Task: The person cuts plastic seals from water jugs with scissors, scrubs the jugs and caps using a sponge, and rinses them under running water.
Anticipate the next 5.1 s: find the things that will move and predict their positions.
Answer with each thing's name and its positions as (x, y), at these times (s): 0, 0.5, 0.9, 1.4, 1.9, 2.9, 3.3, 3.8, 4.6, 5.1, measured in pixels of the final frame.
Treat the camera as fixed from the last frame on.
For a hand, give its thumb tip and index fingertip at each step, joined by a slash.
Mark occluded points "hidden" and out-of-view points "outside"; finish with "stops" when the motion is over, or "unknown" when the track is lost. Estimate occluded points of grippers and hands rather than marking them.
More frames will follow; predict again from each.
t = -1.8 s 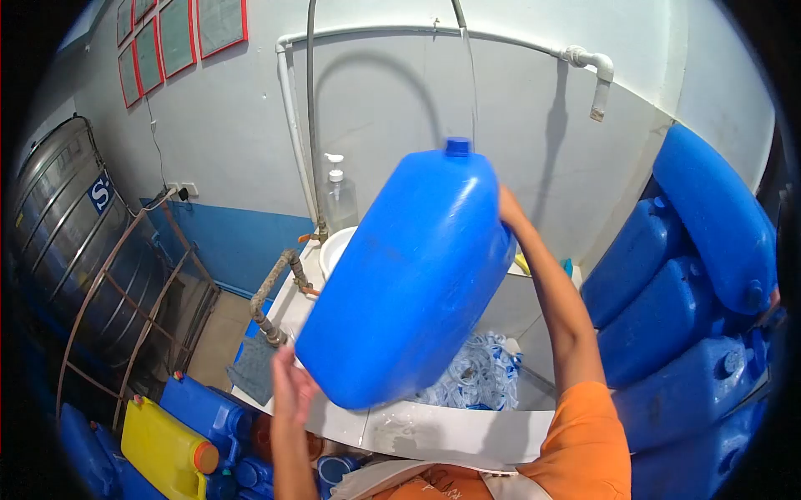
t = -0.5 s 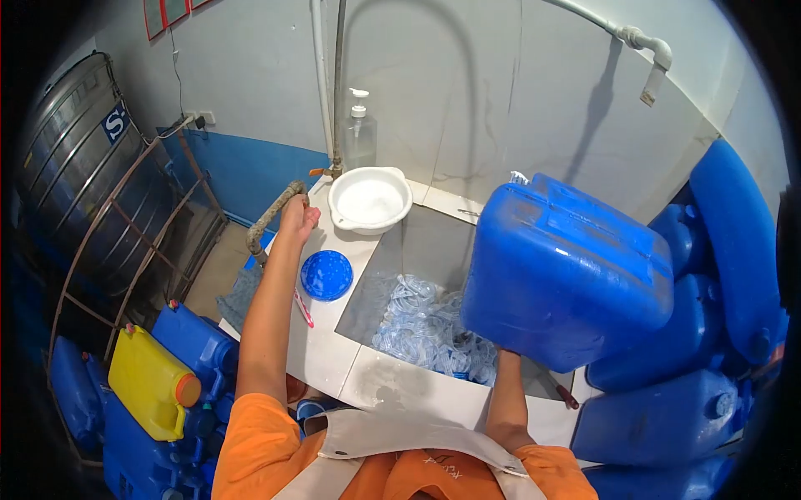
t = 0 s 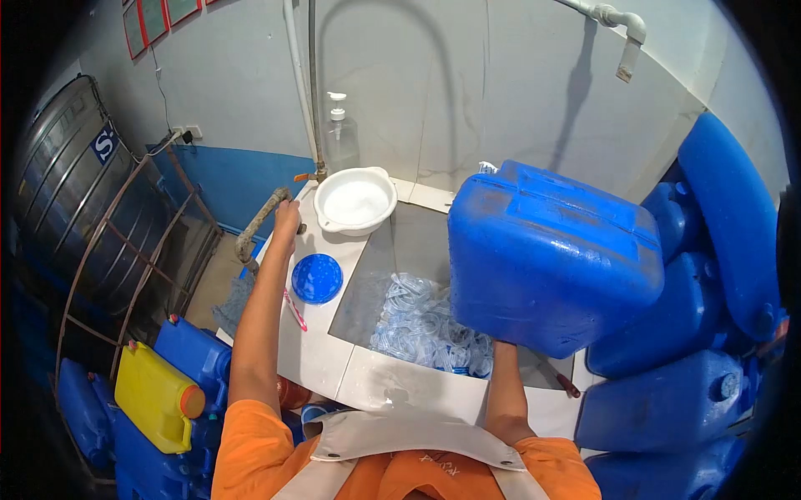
blue water jug with white spigot: (554, 259) (562, 259) (536, 198) (521, 214) (504, 297) (448, 304) (385, 276) (349, 274) (359, 279) (371, 286)
teal-handled scissors: hidden hidden hidden hidden (497, 208) (463, 239) (538, 227) (549, 256) (538, 271) (525, 287)
crumpled plastic spigot seal: (487, 167) (504, 165) hidden hidden hidden hidden (491, 268) (471, 267) (482, 273) (497, 279)
left hand: (294, 201)/(297, 205) (320, 231)/(299, 217) (334, 186)/(334, 169) (365, 236)/(370, 218) (494, 288)/(506, 255) (424, 311)/(424, 300) (269, 256)/(265, 238) (245, 243)/(243, 233) (238, 250)/(238, 242) (246, 253)/(244, 244)
right hand: (505, 298)/(512, 293) (507, 299)/(514, 292) (509, 287)/(517, 277) (545, 289)/(541, 282) (523, 285)/(529, 263) (461, 245)/(466, 241) (535, 243)/(537, 233) (547, 267)/(539, 247) (543, 281)/(543, 273) (529, 291)/(531, 286)

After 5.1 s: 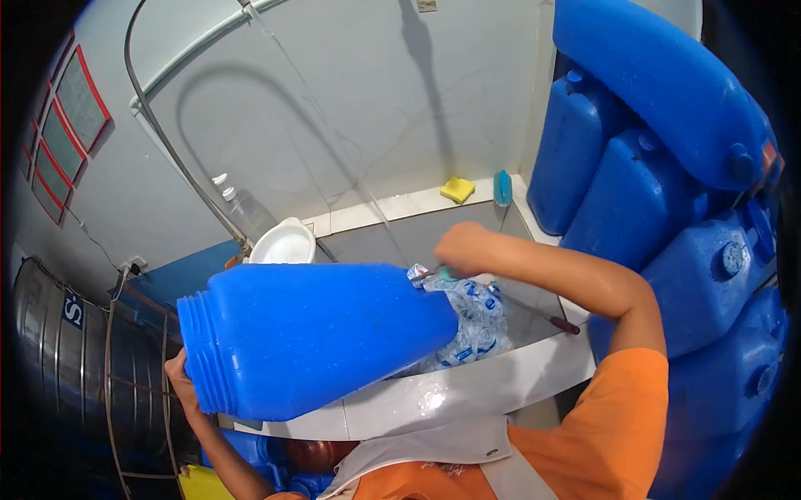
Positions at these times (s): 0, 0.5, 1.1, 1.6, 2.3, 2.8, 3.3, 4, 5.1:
blue water jug with white spigot: (313, 335) (293, 338) (309, 357) (312, 349) (312, 332) (338, 308) (340, 303) (457, 313) (463, 322)
large bright blue lid: (279, 342) (279, 342) (279, 342) (279, 342) (279, 342) (279, 342) (279, 342) (279, 342) (375, 228)
teal-handled scissors: (438, 272) (401, 271) (409, 283) (463, 259) (416, 199) stops
crumpled plastic spigot seal: (418, 274) (411, 281) (423, 296) (469, 271) hidden hidden hidden hidden hidden
left hand: (201, 358)/(197, 352) (198, 363)/(192, 355) (204, 365)/(198, 358) (204, 368)/(195, 359) (218, 366)/(209, 360) (268, 346)/(258, 351) (273, 343)/(265, 345) (464, 317)/(458, 299) (365, 225)/(382, 229)
right hand: (455, 269)/(456, 262) (416, 275)/(400, 265) (425, 291)/(422, 288) (471, 266)/(477, 264) (395, 222)/(396, 221) (382, 243)/(379, 241) (380, 225)/(382, 227) (369, 203)/(369, 205) (361, 187)/(358, 193)

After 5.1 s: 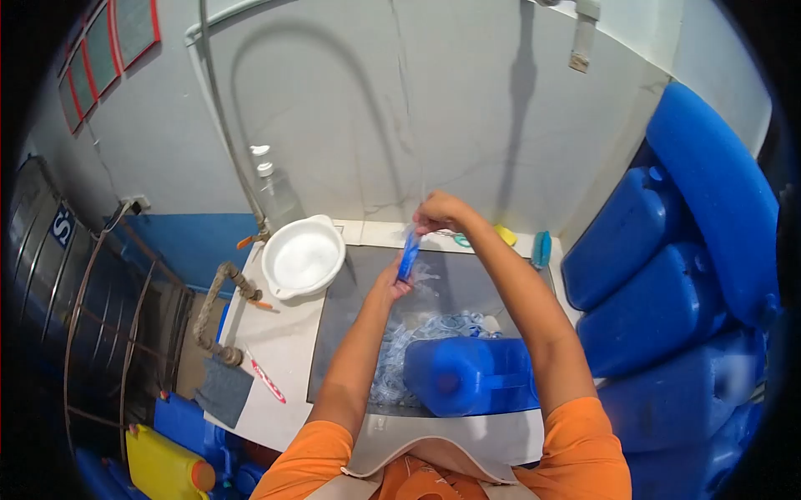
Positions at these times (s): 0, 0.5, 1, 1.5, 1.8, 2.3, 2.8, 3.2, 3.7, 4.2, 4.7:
blue water jug with white spigot: (473, 375) (473, 375) (473, 375) (473, 375) (494, 375) (478, 379) (443, 421) hidden hidden hidden hidden
large bright blue lid: (409, 254) (417, 255) (408, 239) (533, 303) (575, 363) (549, 380) (555, 489) hidden hidden hidden hidden
left hand: (403, 249)/(417, 257) (423, 242)/(421, 240) (413, 263)/(413, 255) (504, 307)/(498, 279) (508, 389)/(503, 376) (489, 393)/(485, 386) (440, 456)/(423, 448) unknown
right hand: (419, 213)/(414, 218) (414, 214)/(410, 219) (416, 212)/(411, 216) (527, 281)/(523, 265) (586, 338)/(579, 329) (518, 380)/(540, 344) (484, 441)/(506, 397) unknown

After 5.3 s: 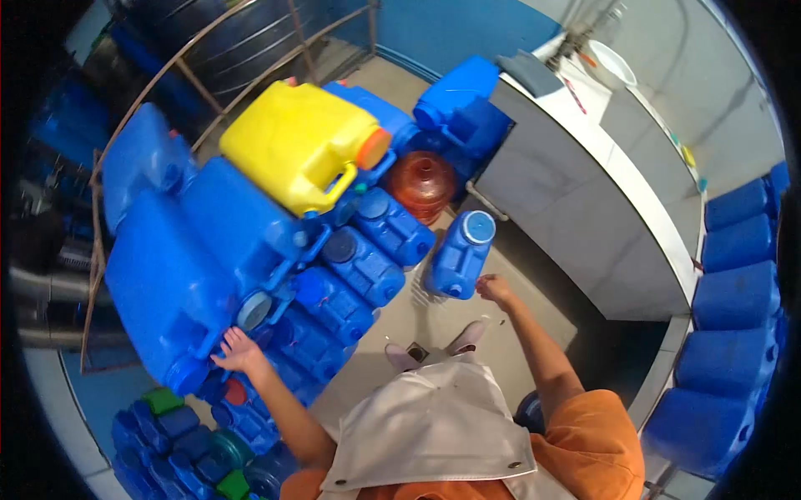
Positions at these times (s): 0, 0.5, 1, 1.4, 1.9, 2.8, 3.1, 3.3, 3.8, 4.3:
teal-handled scissors: (673, 135) (673, 135) (673, 135) (673, 135) (673, 135) (673, 135) (672, 133) (672, 132) (668, 153) (696, 152)
blue water jug with red spigot: (459, 259) (464, 259) (644, 210) (715, 161) (677, 186) (680, 200) stops
large darker blue lid: (478, 227) (485, 224) (699, 163) (759, 218) (703, 219) (698, 242) stops
small blue screw cap: (454, 289) (468, 291) (603, 266) (737, 227) (680, 157) (675, 175) (682, 171) (680, 171) (683, 170) (681, 125)
small plastic cap seal: hidden hidden hidden (730, 225) (677, 161) (677, 177) (679, 175) (680, 174) (683, 170) (676, 124)
blue-and-white plastic seal ring: (478, 227) (484, 224) (692, 162) (755, 214) (696, 221) (690, 247) stops
left hand: (209, 354)/(220, 339) (320, 311)/(321, 306) (591, 106)/(588, 105) (732, 183)/(737, 176) (680, 161)/(676, 148) (674, 177)/(668, 167) (687, 178)/(684, 170) (687, 176)/(678, 167) (688, 177)/(680, 166) (680, 132)/(676, 128)
right hand: (478, 278)/(475, 283) (470, 259)/(471, 258) (726, 244)/(722, 246) (752, 215)/(751, 217) (694, 175)/(692, 176) (696, 148)/(694, 150) (678, 140)/(676, 139) (677, 140)/(676, 140) (670, 153)/(669, 153) (702, 151)/(695, 162)

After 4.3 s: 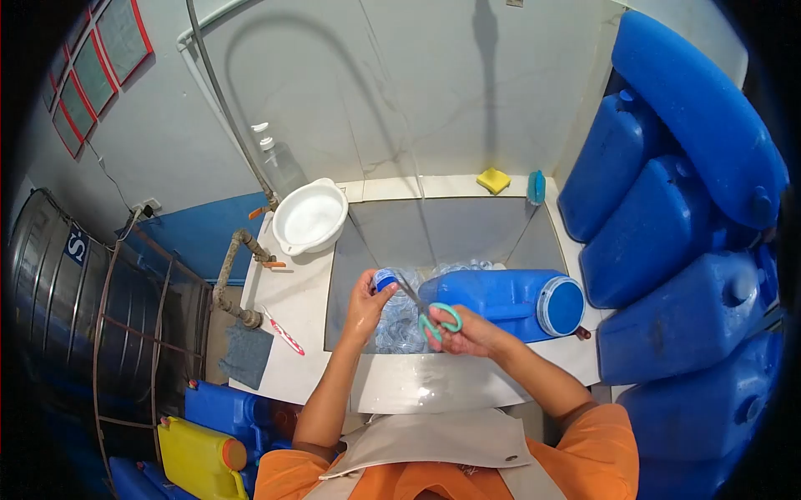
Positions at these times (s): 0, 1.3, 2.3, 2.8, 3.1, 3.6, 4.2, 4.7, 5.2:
teal-handled scissors: (425, 310) (398, 306) (580, 254) (485, 312) (393, 280) (408, 314) (391, 316) (392, 256) (422, 201)
blue water jug with red spigot: (494, 304) (494, 304) (494, 304) (424, 313) (410, 314) (421, 316) stops
large darker blue lid: (563, 306) (563, 306) (563, 306) (452, 313) (434, 322) (379, 297) (377, 295) (385, 293) (398, 257)
small blue screw cap: (384, 281) (385, 311) (309, 309) (300, 309) stops
small plastic cap seal: (384, 275) (390, 313) hidden hidden hidden hidden hidden hidden hidden
blue-and-white plastic seal ring: (559, 306) (559, 306) (559, 306) (452, 310) (435, 323) (381, 293) (374, 288) (372, 275) (394, 256)
left hand: (396, 283)/(389, 276) (402, 314)/(396, 302) (304, 298)/(302, 300) (445, 299)/(439, 280) (418, 329)/(406, 322) (359, 294)/(351, 280) (360, 285)/(353, 274) (370, 272)/(366, 264) (396, 261)/(387, 253)
right hand: (433, 303)/(432, 332) (413, 310)/(413, 298) (574, 258)/(582, 260) (472, 306)/(483, 294) (387, 279)/(393, 278) (411, 315)/(409, 340) (387, 317)/(393, 340) (402, 264)/(409, 245) (418, 213)/(425, 205)

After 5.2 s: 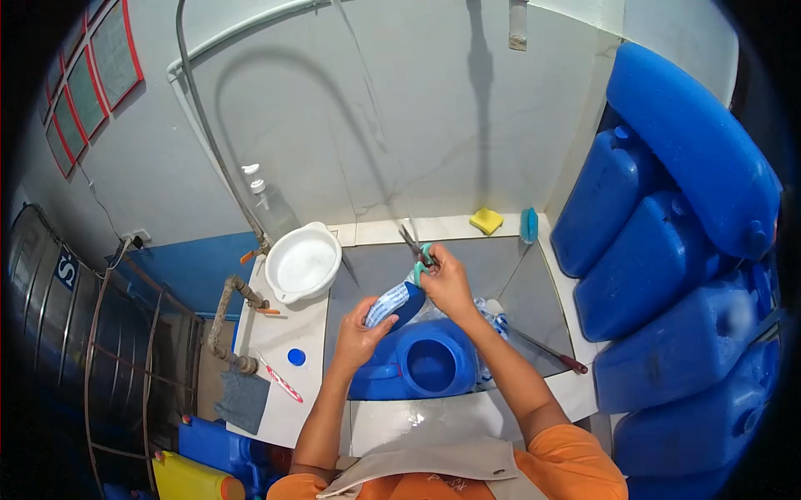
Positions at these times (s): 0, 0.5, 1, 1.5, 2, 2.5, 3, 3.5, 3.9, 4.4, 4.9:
teal-handled scissors: (419, 255) (478, 278) (418, 231) (445, 225) stops
large darker blue lid: (394, 306) (338, 268) (373, 283) (382, 285) (376, 273) (370, 283) (332, 316) (361, 300) (366, 299) (361, 296) (346, 304)
yellow sponge: (486, 221) (486, 221) (486, 221) (486, 221) (456, 237) (330, 287) (300, 265) (330, 305) (355, 260) (380, 258) (344, 307)
blue-and-white plastic seal ring: (389, 302) (461, 291) hidden hidden hidden hidden hidden hidden hidden hidden hidden
left hand: (396, 318)/(386, 309) (338, 293)/(324, 279) (356, 286)/(357, 280) (368, 287)/(371, 281) (363, 273)/(370, 265) (327, 285)/(351, 276) (301, 311)/(324, 301) (322, 302)/(347, 290) (329, 285)/(362, 277) (321, 284)/(348, 274) (319, 291)/(356, 280)
right hand: (417, 268)/(423, 259) (477, 282)/(486, 279) (431, 229)/(431, 226) (456, 226)/(454, 223) (455, 245)/(456, 229) (338, 291)/(332, 280) (298, 271)/(296, 264) (333, 311)/(326, 299) (359, 271)/(359, 257) (369, 260)/(375, 257) (346, 310)/(346, 301)

